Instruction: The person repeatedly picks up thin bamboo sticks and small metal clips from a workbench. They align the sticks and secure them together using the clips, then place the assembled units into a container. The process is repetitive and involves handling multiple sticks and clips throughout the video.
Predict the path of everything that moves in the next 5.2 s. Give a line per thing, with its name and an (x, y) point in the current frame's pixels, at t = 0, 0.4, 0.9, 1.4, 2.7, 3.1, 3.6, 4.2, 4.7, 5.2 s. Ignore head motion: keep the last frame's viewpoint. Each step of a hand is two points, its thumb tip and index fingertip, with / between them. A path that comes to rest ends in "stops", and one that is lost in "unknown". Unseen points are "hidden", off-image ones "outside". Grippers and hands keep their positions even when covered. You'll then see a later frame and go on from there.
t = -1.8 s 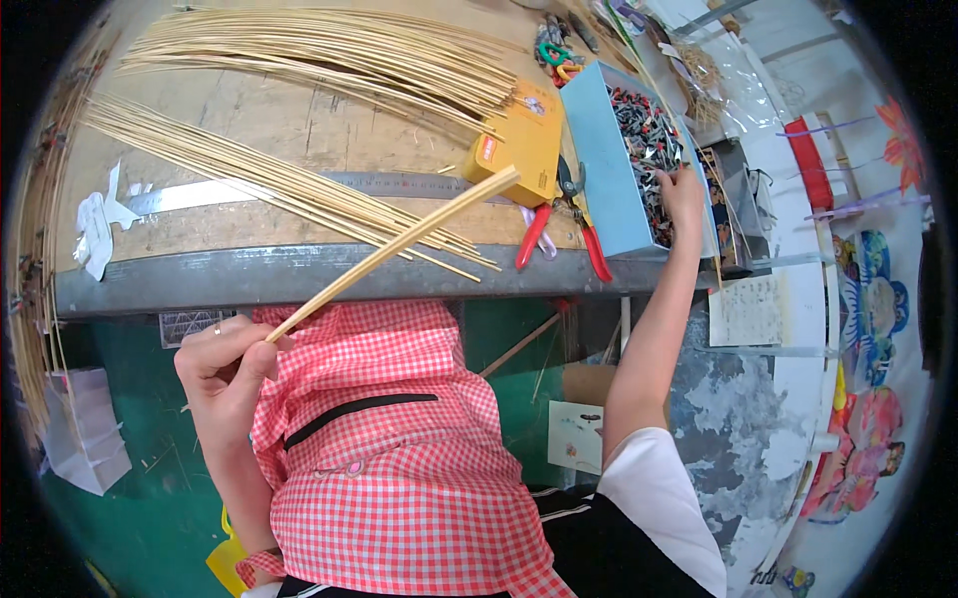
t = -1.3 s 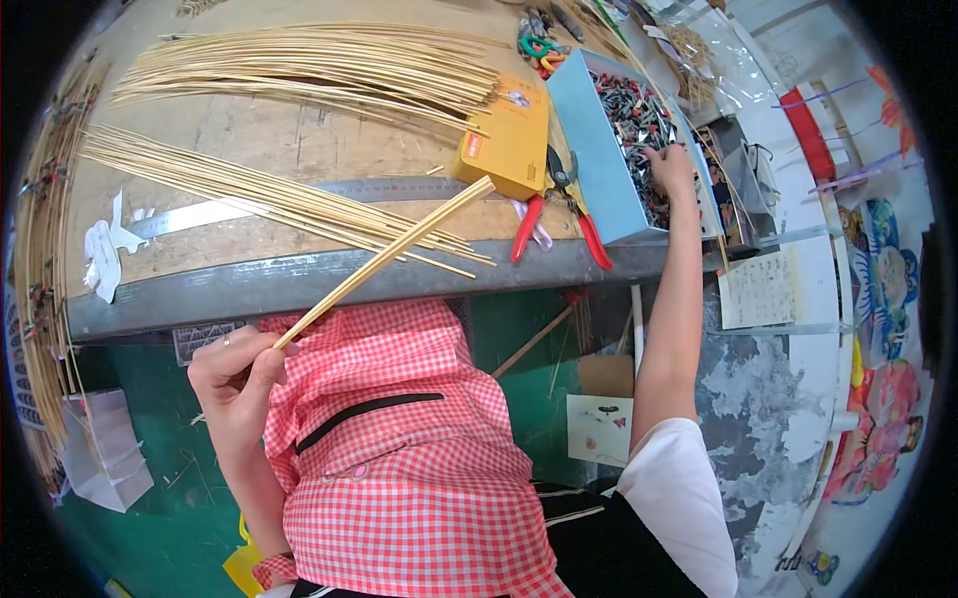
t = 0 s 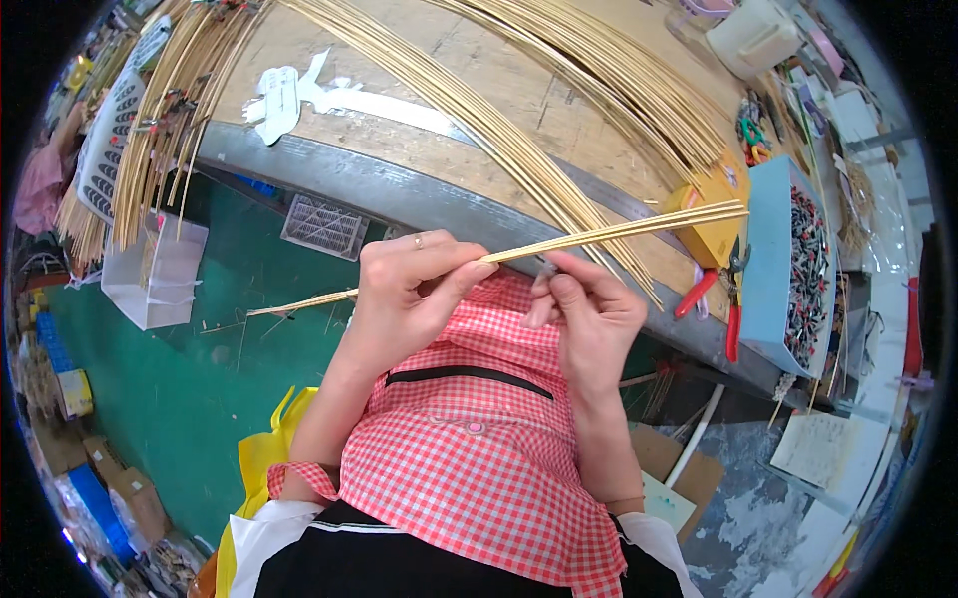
bundle of thin bamboo sticks: (501, 257) (504, 258) (515, 291) (492, 278) (118, 183) hidden hidden hidden hidden hidden
small metal clip: (545, 272) (524, 270) (538, 309) hidden hidden hidden hidden hidden hidden hidden
bundle of thin bamboo sticks: hidden hidden hidden hidden hidden hidden hidden (464, 102) (358, 137) (344, 153)
left hand: (481, 264)/(483, 254) (487, 266)/(489, 252) (502, 298)/(505, 292) (330, 193)/(342, 176) (110, 160)/(110, 142) (217, 166)/(221, 140) (341, 193)/(359, 169) (424, 216)/(435, 178) (394, 200)/(414, 187) (398, 194)/(413, 189)
right hand: (555, 277)/(550, 252) (538, 277)/(533, 254) (568, 292)/(575, 256) (812, 314)/(809, 296) (767, 287)/(768, 268) (628, 191)/(631, 175) (670, 136)/(669, 138) (566, 260)/(555, 262) (505, 294)/(493, 291) (542, 250)/(540, 246)

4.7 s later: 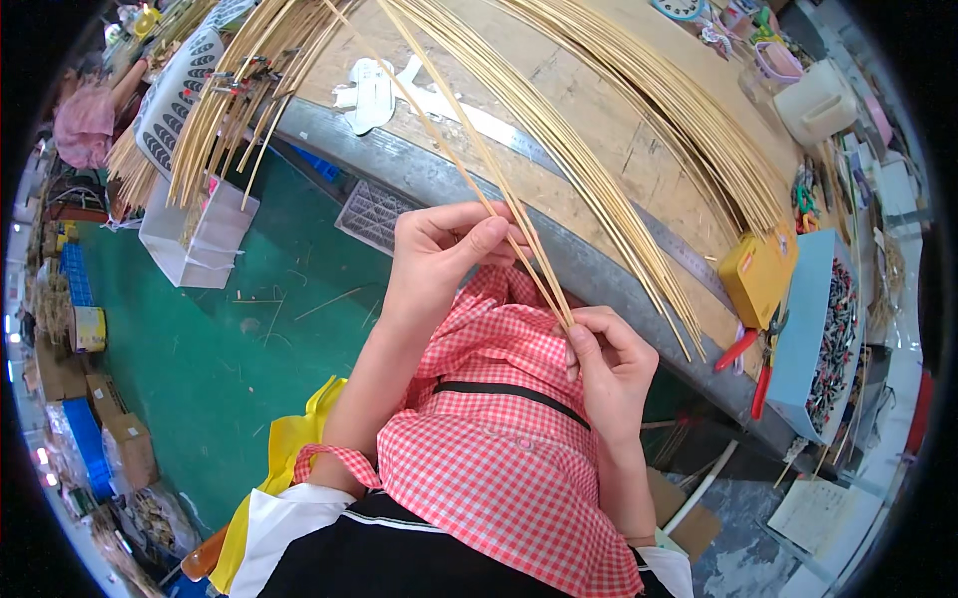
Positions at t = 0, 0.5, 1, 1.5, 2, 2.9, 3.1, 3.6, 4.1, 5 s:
bundle of thin bamboo sticks: (467, 149) (447, 160) (462, 166) (493, 165) (482, 171) (482, 175) (487, 176) (483, 180) (475, 181) (483, 186)
single thin bamboo stick: hidden (555, 166) (534, 166) (543, 181) stops
left hand: (497, 219)/(513, 210) (495, 212)/(507, 210) (507, 219)/(519, 216) (519, 232)/(530, 212) (518, 241)/(518, 229) (517, 242)/(518, 230) (520, 247)/(521, 234) (522, 248)/(519, 238) (515, 272)/(520, 262) (516, 241)/(521, 236)
right hand: (576, 326)/(566, 320) (612, 289)/(610, 285) (615, 296)/(616, 287) (557, 320)/(557, 298) (566, 321)/(565, 292) (552, 336)/(551, 307) (546, 341)/(547, 316) (554, 328)/(550, 318) (548, 349)/(524, 359) (572, 320)/(568, 308)

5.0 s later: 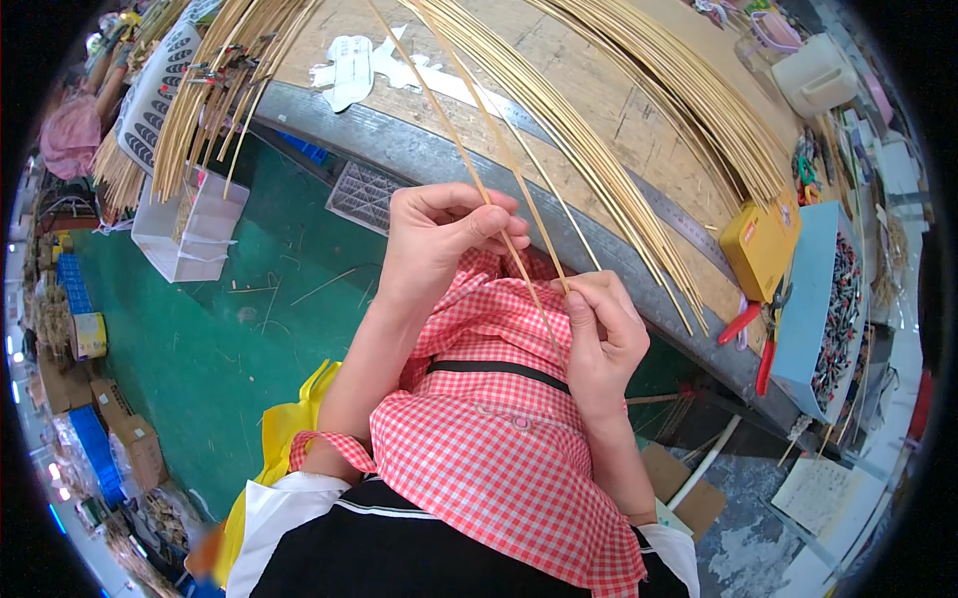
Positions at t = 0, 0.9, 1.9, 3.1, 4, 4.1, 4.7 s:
bundle of thin bamboo sticks: (464, 154) (457, 156) hidden (462, 153) (470, 161) (474, 161) (608, 168)
single thin bamboo stick: (527, 151) (530, 152) (642, 102) (639, 119) stops
right hand: (565, 293)/(561, 280) (600, 263)/(606, 257) (696, 226)/(699, 225) (632, 275)/(641, 273) (566, 292)/(573, 272) (567, 286)/(575, 263) (574, 225)/(583, 214)

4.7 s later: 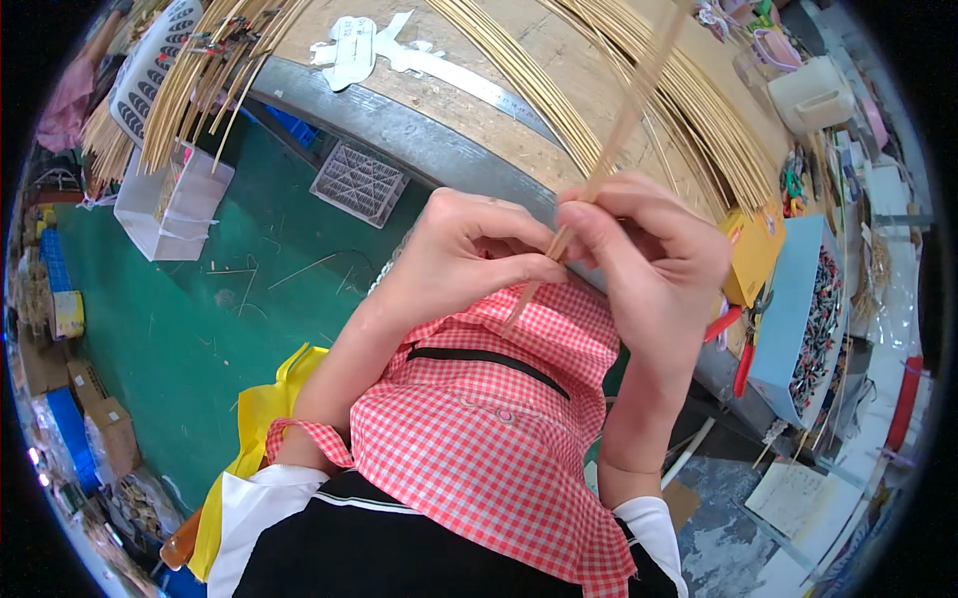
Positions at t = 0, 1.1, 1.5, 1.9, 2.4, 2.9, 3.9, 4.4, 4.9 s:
bundle of thin bamboo sticks: (606, 161) (648, 168) (632, 156) (633, 164) (638, 182) (637, 193) (643, 243) (646, 256) (656, 278)
small metal clip: hidden hidden hidden hidden hidden hidden (617, 262) (611, 270) (600, 300)
left hand: (551, 267)/(551, 252) (601, 184)/(609, 167) (533, 191)/(544, 183) (524, 208)/(532, 206) (533, 221)/(542, 219) (539, 227)/(545, 226) (560, 262)/(566, 250) (557, 271)/(568, 259) (552, 284)/(563, 281)
right hand: (572, 214)/(581, 203) (688, 146)/(682, 169) (723, 223)/(717, 215) (805, 328)/(799, 331) (809, 328)/(808, 329) (797, 315)/(799, 304) (605, 272)/(604, 247) (601, 276)/(599, 256) (736, 285)/(729, 254)

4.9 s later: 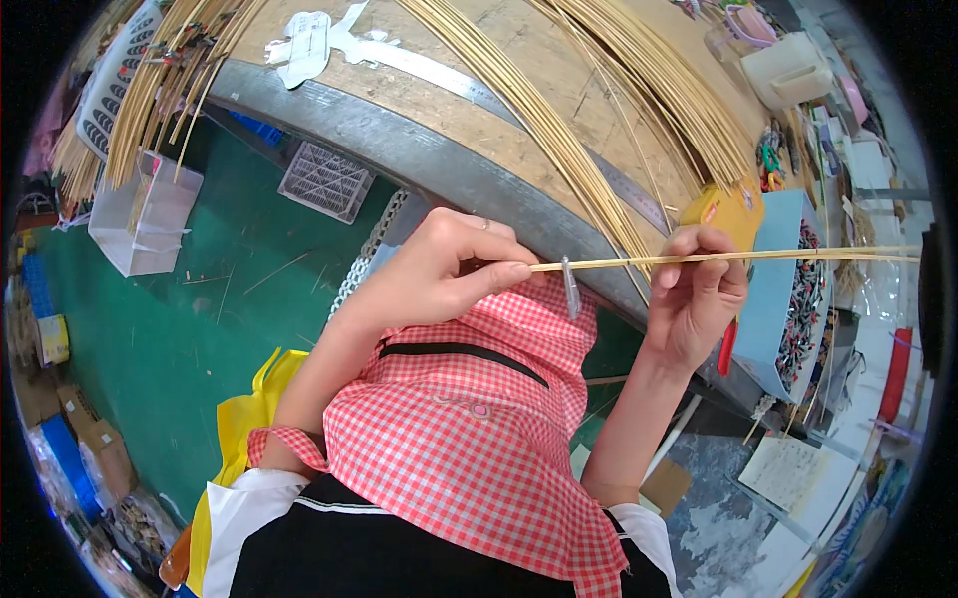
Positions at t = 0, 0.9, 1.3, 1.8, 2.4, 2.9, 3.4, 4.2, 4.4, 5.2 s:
bundle of thin bamboo sticks: (629, 262) (594, 249) (602, 270) (603, 276) (616, 266) (613, 273) (607, 293) (556, 277) (554, 277) (544, 247)
small metal clip: (570, 287) hidden hidden hidden hidden hidden hidden (331, 277) stops
left hand: (519, 273)/(532, 269) (503, 268)/(525, 245) (508, 282)/(524, 263) (518, 294)/(523, 277) (528, 289)/(538, 270) (519, 289)/(527, 274) (529, 298)/(534, 296) (531, 286)/(543, 268) (531, 287)/(542, 269) (513, 257)/(517, 244)
right hand: (716, 266)/(706, 233) (530, 280)/(524, 264) (671, 268)/(661, 248) (670, 265)/(655, 252) (595, 265)/(588, 251) (640, 266)/(629, 252) (634, 294)/(640, 286) (779, 329)/(780, 324) (785, 324)/(787, 321) (716, 297)/(721, 285)

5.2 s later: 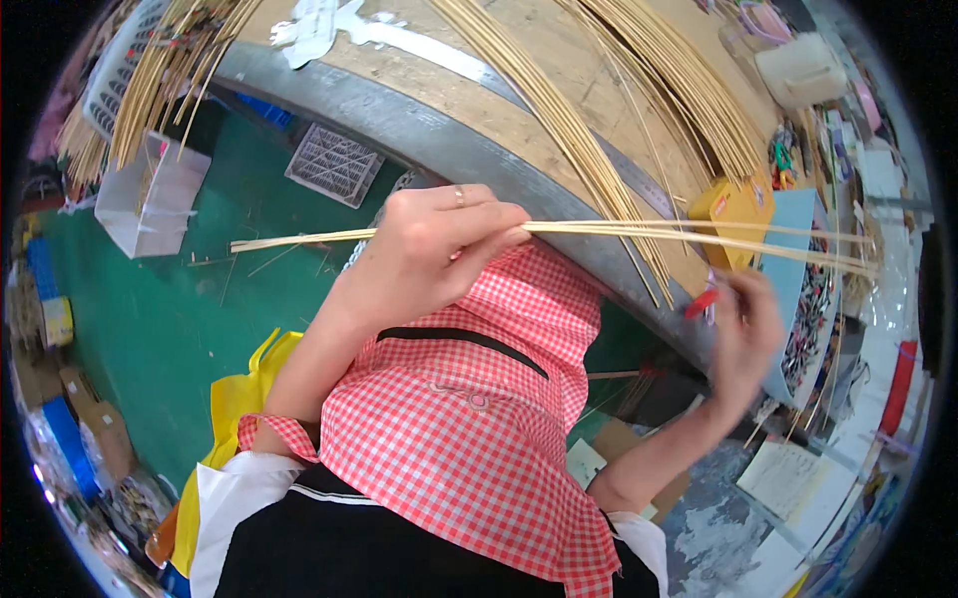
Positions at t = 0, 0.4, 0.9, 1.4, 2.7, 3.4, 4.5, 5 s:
bundle of thin bamboo sticks: (546, 227) (520, 178) (537, 204) (549, 234) (562, 283) (583, 297) (619, 227) (568, 241)
small metal clip: (713, 281) (557, 221) (568, 229) (555, 247) hidden hidden hidden hidden
small metal clip: hidden hidden hidden hidden hidden hidden (803, 346) (638, 254)
left hand: (514, 236)/(519, 222) (473, 191)/(477, 176) (498, 209)/(507, 195) (515, 238)/(528, 223) (525, 281)/(536, 261) (533, 293)/(543, 276) (505, 234)/(501, 243) (503, 239)/(512, 237)
right hand: (726, 293)/(732, 281) (560, 236)/(568, 209) (567, 244)/(565, 210) (551, 250)/(546, 230) (497, 280)/(494, 256) (619, 302)/(622, 289) (800, 341)/(798, 343) (642, 259)/(649, 239)

